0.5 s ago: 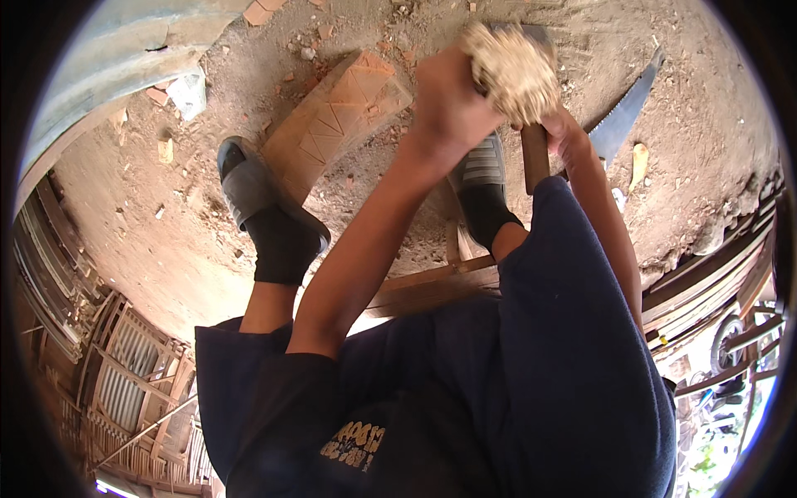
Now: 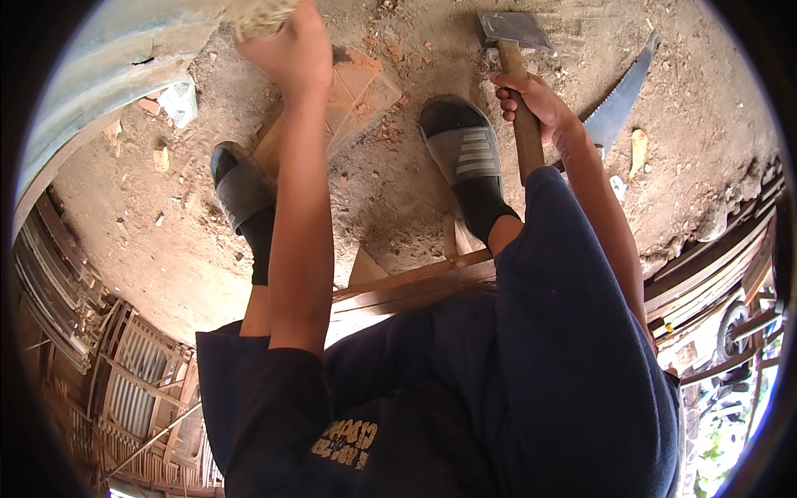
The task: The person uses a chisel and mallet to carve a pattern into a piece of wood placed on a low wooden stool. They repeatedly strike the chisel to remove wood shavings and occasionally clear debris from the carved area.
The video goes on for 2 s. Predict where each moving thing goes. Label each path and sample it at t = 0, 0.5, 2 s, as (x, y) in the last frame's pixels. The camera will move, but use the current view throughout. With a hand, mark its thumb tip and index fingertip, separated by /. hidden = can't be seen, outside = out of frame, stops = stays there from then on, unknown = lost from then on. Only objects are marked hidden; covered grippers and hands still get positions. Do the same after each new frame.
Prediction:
chisel with frayed wooden handle: (267, 19) (383, 24) (267, 30)
left hand: (281, 9)/outside (421, 3)/(422, 7) outside/(292, 38)

